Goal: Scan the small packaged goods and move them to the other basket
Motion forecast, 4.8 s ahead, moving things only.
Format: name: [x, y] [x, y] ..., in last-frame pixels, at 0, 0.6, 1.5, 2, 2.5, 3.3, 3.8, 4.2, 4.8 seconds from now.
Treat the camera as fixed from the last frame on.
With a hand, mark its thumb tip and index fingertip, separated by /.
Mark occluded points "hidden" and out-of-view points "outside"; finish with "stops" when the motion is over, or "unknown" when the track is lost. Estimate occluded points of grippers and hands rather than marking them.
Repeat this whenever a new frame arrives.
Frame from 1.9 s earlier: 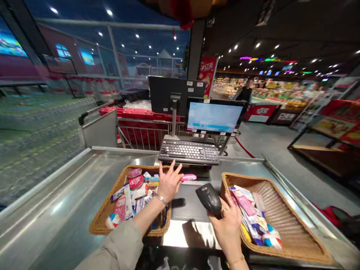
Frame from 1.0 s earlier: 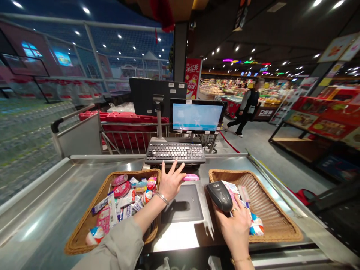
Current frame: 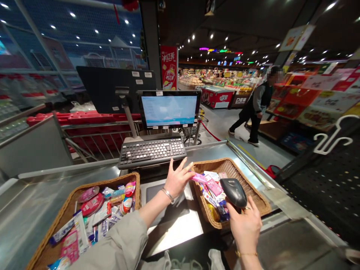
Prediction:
black handheld barcode scanner: [226, 192] [238, 195] [176, 190] [159, 197] [153, 198] [153, 191] [152, 193] [152, 197] [158, 199]
flat pink packet: [200, 178] [216, 185] stops
blue candy tube with green tip: [116, 194] [116, 194] [116, 194] [116, 194] [116, 194] [116, 194] [109, 199] [103, 208] [114, 205]
left hand: [191, 177]/[195, 175] [193, 180]/[196, 168] [142, 198]/[142, 184] [115, 211]/[115, 197] [106, 210]/[107, 198] [106, 199]/[111, 196] [98, 204]/[101, 200] [90, 213]/[93, 208] [99, 212]/[104, 204]

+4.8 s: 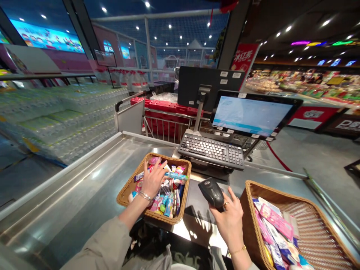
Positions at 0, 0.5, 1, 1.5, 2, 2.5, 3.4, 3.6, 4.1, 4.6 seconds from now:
black handheld barcode scanner: [211, 193] [213, 195] [212, 198] [213, 198] [212, 198] [214, 198] [243, 207] [251, 210] [273, 221] [296, 236]
blue candy tube with green tip: [175, 176] [181, 172] [185, 172] [186, 173] [186, 172] [188, 172] [208, 174] [214, 174] [227, 178] [240, 183]
left hand: [166, 175]/[169, 172] [169, 171]/[172, 168] [173, 171]/[176, 167] [174, 172]/[177, 167] [174, 171]/[177, 168] [175, 170]/[178, 167] [199, 170]/[201, 167] [205, 170]/[208, 168] [220, 172]/[223, 169] [236, 177]/[238, 175]
right hand: [212, 204]/[213, 196] [215, 206]/[214, 202] [214, 209]/[214, 205] [215, 210]/[214, 204] [214, 210]/[214, 205] [216, 210]/[216, 201] [244, 218]/[248, 208] [251, 221]/[255, 212] [269, 231]/[276, 225] [286, 244]/[298, 241]

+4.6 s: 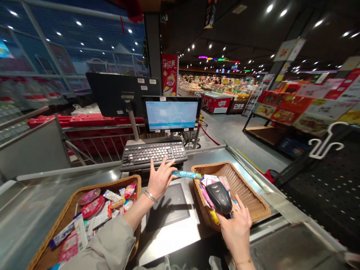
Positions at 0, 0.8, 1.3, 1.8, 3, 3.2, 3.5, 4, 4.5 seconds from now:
black handheld barcode scanner: [219, 197] [241, 207] [211, 196] [186, 193] [156, 193] stops
blue candy tube with green tip: [187, 175] [215, 199] stops
left hand: [175, 174]/[177, 171] [204, 179]/[204, 166] [172, 180]/[172, 168] [149, 191]/[148, 179] [122, 202]/[123, 189] [126, 201]/[128, 188] [132, 197]/[132, 187] [130, 195]/[134, 187] [128, 196]/[131, 188]
right hand: [215, 208]/[222, 200] [235, 215]/[240, 215] [208, 206]/[214, 197] [185, 204]/[189, 195] [156, 202]/[159, 198] [155, 201]/[158, 196] [157, 199]/[159, 193] stops

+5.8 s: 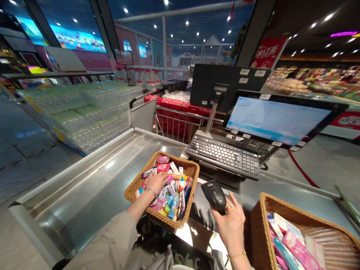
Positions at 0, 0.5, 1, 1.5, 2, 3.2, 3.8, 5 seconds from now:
black handheld barcode scanner: [214, 195] [215, 196] [215, 196] [214, 197] [216, 198] [244, 224] [249, 232] [254, 241]
pink and white candy egg: [168, 178] [169, 177] [170, 175] [167, 175] [182, 177] [218, 192] [225, 197] [221, 190]
right hand: [213, 205]/[216, 202] [214, 206]/[216, 203] [214, 207]/[217, 203] [213, 207]/[216, 202] [216, 211]/[218, 203] [250, 238]/[249, 222] [255, 248]/[256, 229] [260, 256]/[259, 237]

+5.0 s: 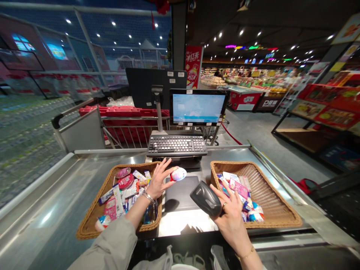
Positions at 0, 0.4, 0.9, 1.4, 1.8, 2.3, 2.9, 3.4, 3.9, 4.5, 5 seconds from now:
black handheld barcode scanner: [206, 199] [201, 197] [194, 194] [191, 190] [186, 189] [186, 191] [191, 191] [191, 192] [191, 193] [188, 190] [189, 189]
pink and white candy egg: [178, 175] [172, 173] [164, 170] [159, 169] [158, 167] [157, 168] [161, 172] [159, 183] [158, 184] [165, 172] [169, 171]
left hand: [174, 180]/[176, 168] [168, 178]/[169, 166] [160, 177]/[161, 165] [155, 176]/[154, 164] [155, 175]/[151, 165] [155, 174]/[151, 165] [159, 179]/[156, 168] [160, 189]/[158, 179] [158, 189]/[155, 180] [167, 177]/[162, 172] [172, 175]/[166, 170]
right hand: [211, 206]/[207, 194] [208, 205]/[202, 197] [201, 202]/[195, 191] [197, 199]/[191, 184] [190, 199]/[185, 185] [191, 201]/[187, 184] [195, 202]/[192, 186] [193, 203]/[191, 188] [194, 205]/[192, 190] [192, 201]/[190, 190] [193, 200]/[190, 191]

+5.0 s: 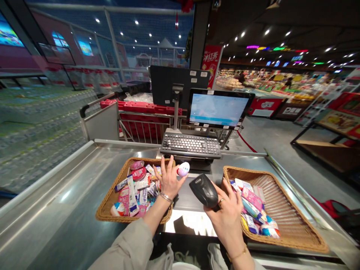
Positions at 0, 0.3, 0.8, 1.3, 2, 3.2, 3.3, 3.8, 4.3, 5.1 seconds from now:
black handheld barcode scanner: [204, 191] [204, 191] [231, 189] [251, 191] [273, 200] [236, 185] [227, 183] [202, 182] [190, 183] [188, 181]
pink and white candy egg: [183, 170] [183, 168] [197, 166] [211, 166] [230, 173] hidden hidden hidden hidden hidden
left hand: [186, 174]/[181, 168] [186, 174]/[180, 167] [198, 171]/[193, 163] [212, 172]/[208, 163] [230, 179]/[228, 169] [197, 174]/[197, 161] [190, 175]/[189, 162] [163, 180]/[162, 169] [154, 182]/[154, 171] [152, 176]/[154, 176]
right hand: [208, 202]/[206, 192] [209, 201]/[207, 192] [229, 198]/[235, 189] [247, 200]/[255, 192] [267, 207]/[270, 206] [232, 194]/[236, 188] [224, 192]/[228, 185] [201, 192]/[203, 188] [189, 191]/[192, 189] [187, 189]/[189, 186]

